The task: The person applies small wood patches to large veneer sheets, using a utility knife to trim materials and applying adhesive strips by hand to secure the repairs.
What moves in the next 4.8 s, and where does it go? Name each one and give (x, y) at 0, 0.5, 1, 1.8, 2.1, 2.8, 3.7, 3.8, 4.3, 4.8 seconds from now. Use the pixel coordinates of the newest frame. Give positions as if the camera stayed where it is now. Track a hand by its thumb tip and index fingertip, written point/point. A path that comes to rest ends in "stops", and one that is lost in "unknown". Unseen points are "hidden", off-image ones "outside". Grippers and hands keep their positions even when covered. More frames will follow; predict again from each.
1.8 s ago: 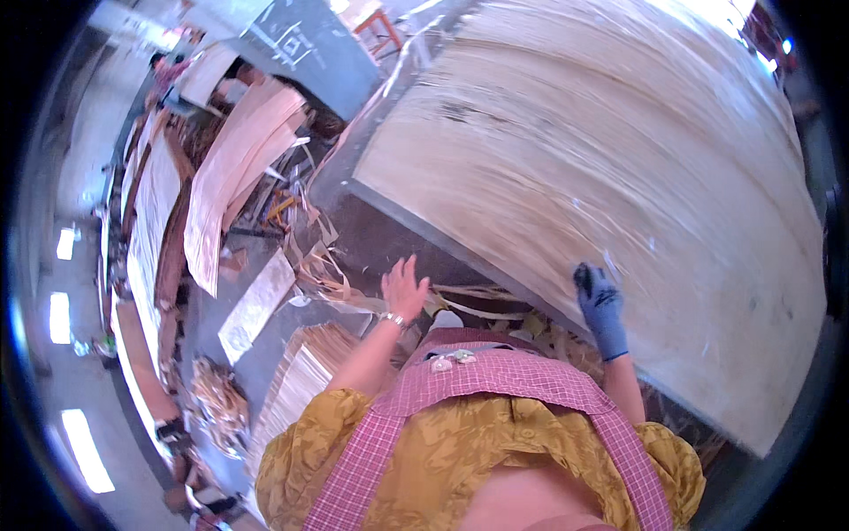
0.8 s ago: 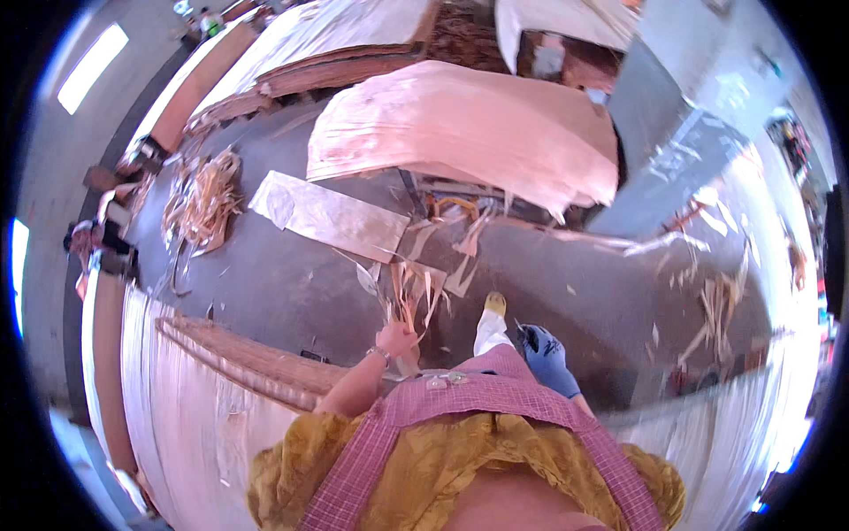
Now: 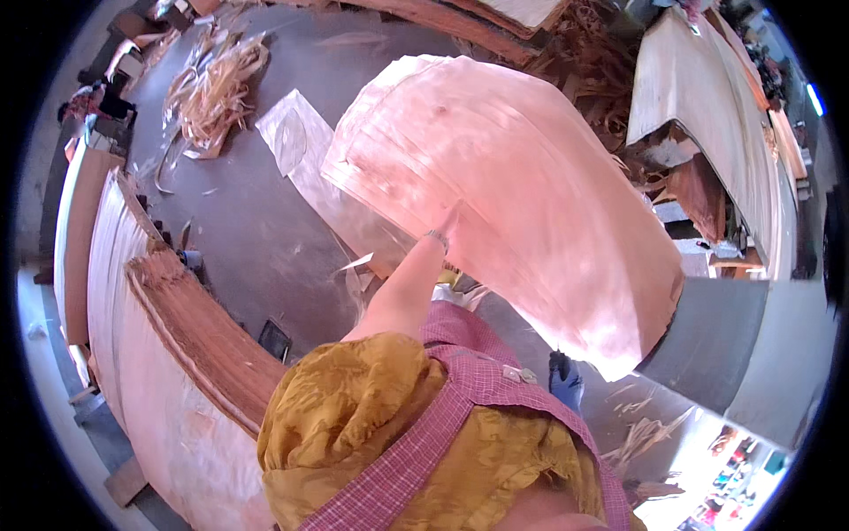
utility knife: (554, 358) (543, 302) (551, 291) (575, 327) (561, 335) (565, 332) (577, 320) (591, 326) (574, 446) outside
long pink veneer sheet: (484, 232) (478, 205) (523, 216) (553, 241) (545, 231) (559, 224) (601, 209) (612, 224) (599, 347) outside
left hand: (465, 201)/(459, 209) (453, 194)/(449, 201) (464, 183)/(463, 193) (460, 170)/(460, 178) (466, 167)/(462, 177) (465, 140)/(465, 142) (544, 80)/(557, 83) (553, 69)/(567, 74) (655, 120)/(665, 138) (695, 457)/(689, 460)
right hand: (553, 362)/(559, 357) (545, 307)/(546, 302) (548, 297)/(550, 291) (569, 313)/(560, 320) (565, 321)/(558, 324) (564, 319)/(557, 323) (573, 305)/(569, 310) (591, 314)/(584, 315) (575, 432)/(576, 431) outside

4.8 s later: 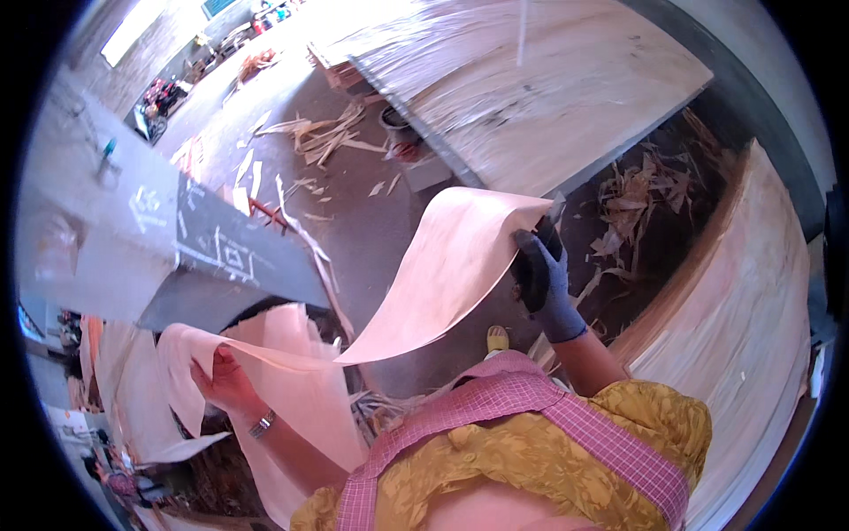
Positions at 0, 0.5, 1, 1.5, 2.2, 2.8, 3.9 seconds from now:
utility knife: (552, 218) (634, 88) (619, 35) (630, 23) (628, 75) stops
long pink veneer sheet: (378, 339) (550, 130) (562, 47) (558, 37) (542, 90) (541, 93) (529, 90)
left hand: (189, 367)/(195, 346) (316, 140)/(326, 128) (423, 51)/(426, 49) (505, 64)/(507, 64) (523, 115)/(526, 120) (519, 106)/(504, 114) (458, 115)/(432, 124)
right hand: (523, 233)/(525, 216) (618, 93)/(617, 90) (610, 33)/(610, 35) (624, 18)/(620, 17) (621, 71)/(619, 72) stops

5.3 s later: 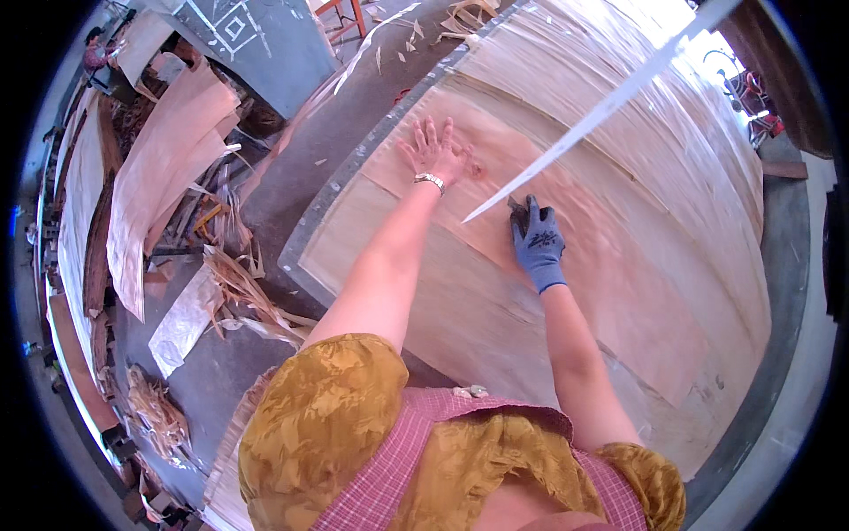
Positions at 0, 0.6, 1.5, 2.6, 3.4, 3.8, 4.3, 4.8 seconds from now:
utility knife: (516, 210) (453, 180) (421, 203) (529, 206) (464, 99) (460, 101) (521, 149) (566, 221)
long pink veneer sheet: (577, 259) (568, 226) (568, 223) (575, 230) (574, 247) stops
left hand: (468, 150)/(446, 120) (399, 171)/(417, 141) (394, 164)/(413, 148) (396, 166)/(406, 148) (455, 120)/(446, 101) (453, 122)/(445, 101) (495, 146)/(493, 130) (548, 216)/(551, 194)
right hand: (515, 220)/(531, 198) (463, 195)/(463, 185) (435, 216)/(441, 205) (528, 216)/(528, 223) (469, 106)/(477, 102) (469, 108)/(474, 101) (530, 162)/(536, 157) (568, 238)/(573, 233)

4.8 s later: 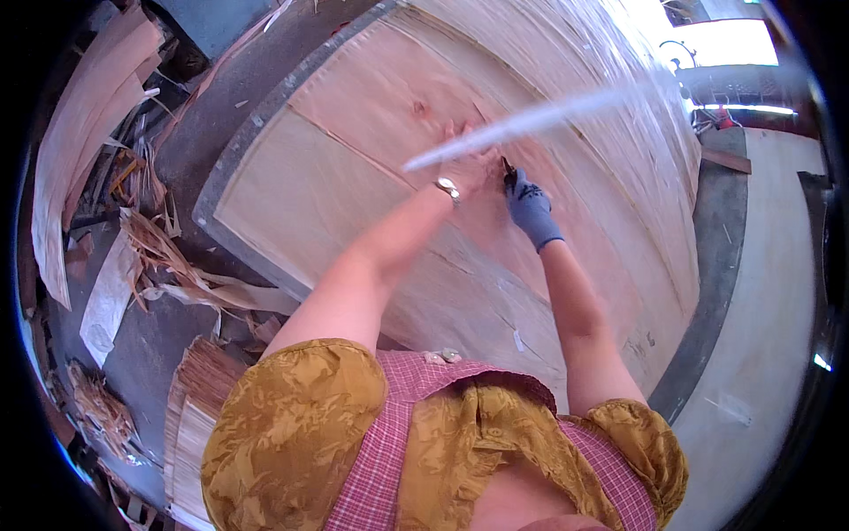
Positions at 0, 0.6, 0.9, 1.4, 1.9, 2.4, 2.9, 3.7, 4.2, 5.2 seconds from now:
utility knife: (508, 170) (496, 257) (565, 287) (588, 292) (631, 288) (649, 335) (691, 343) (636, 357) (648, 367) (593, 305)
long pink veneer sheet: (511, 199) (511, 199) (511, 199) (521, 220) (583, 222) (628, 251) (658, 274) (596, 294) (596, 304) (593, 306)
left hand: (491, 163)/(496, 141) (475, 158)/(482, 136) (469, 156)/(476, 134) (460, 153)/(475, 123) (586, 269)/(625, 248) (677, 309)/(679, 308) (662, 317)/(670, 315) (614, 352)/(618, 344) (612, 360)/(616, 349) (595, 307)/(594, 294)
right hand: (509, 187)/(514, 183) (491, 271)/(505, 260) (556, 291)/(572, 278) (586, 292)/(590, 289) (633, 296)/(637, 295) (645, 337)/(660, 334) (693, 348)/(697, 344) (641, 357)/(644, 350) (646, 368)/(652, 361) (593, 313)/(595, 304)

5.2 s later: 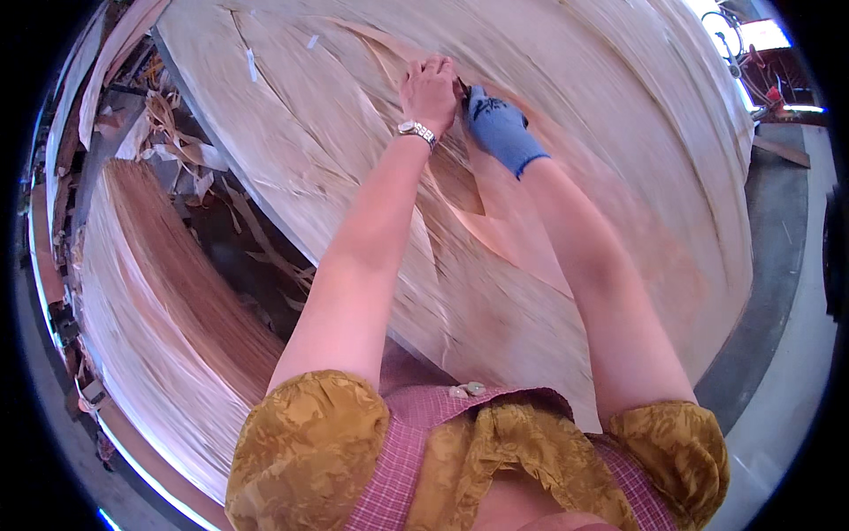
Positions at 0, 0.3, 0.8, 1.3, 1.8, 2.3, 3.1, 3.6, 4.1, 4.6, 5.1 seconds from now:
utility knife: (463, 90) (494, 170) (543, 255) (600, 309) (668, 354) (604, 186) (525, 118) (639, 213) (674, 290) (668, 334) (656, 355)
left hand: (454, 80)/(451, 62) (478, 92)/(447, 57) (523, 155)/(513, 127) (543, 189)/(543, 160) (537, 188)/(540, 159) (558, 200)/(555, 169) (482, 122)/(472, 55) (590, 193)/(610, 149) (614, 248)/(641, 206) (656, 328)/(673, 310) (659, 331)/(675, 313)
right hand: (466, 107)/(478, 100) (499, 189)/(505, 174) (547, 268)/(555, 260) (611, 319)/(611, 311) (671, 360)/(672, 353) (615, 205)/(613, 195) (534, 132)/(539, 130) (642, 225)/(640, 220) (676, 299)/(675, 297) (667, 344)/(669, 340) (654, 366)/(656, 362)

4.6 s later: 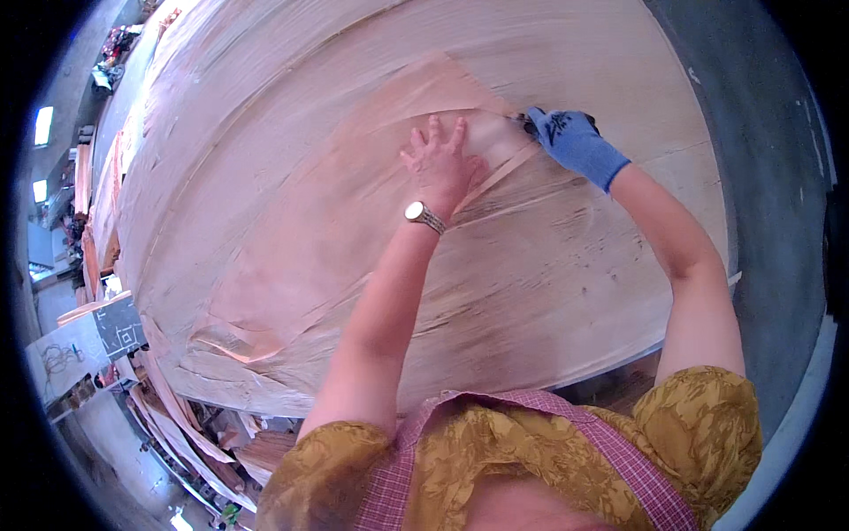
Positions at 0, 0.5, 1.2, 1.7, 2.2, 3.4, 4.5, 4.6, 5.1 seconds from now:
utility knife: (524, 122) (558, 148) (531, 190) (398, 194) (373, 185) (248, 456) (164, 403) (164, 399) (155, 400)
bunch of thin veneer offcut strips: (371, 117) (371, 117) (360, 114) (293, 237) (223, 376) (245, 482) (210, 442) (211, 441) (209, 435)
left hand: (479, 162)/(461, 123) (479, 161)/(463, 123) (395, 87)/(390, 77) (324, 229)/(312, 206) (262, 473)/(263, 470) (232, 486)/(231, 476) (207, 436)/(209, 433) stops
right hand: (540, 128)/(539, 121) (574, 160)/(576, 150) (546, 187)/(544, 171) (383, 228)/(376, 218) (366, 195)/(385, 183) (252, 462)/(258, 460) (168, 407)/(171, 407) (167, 404)/(170, 403) (157, 404)/(160, 404)

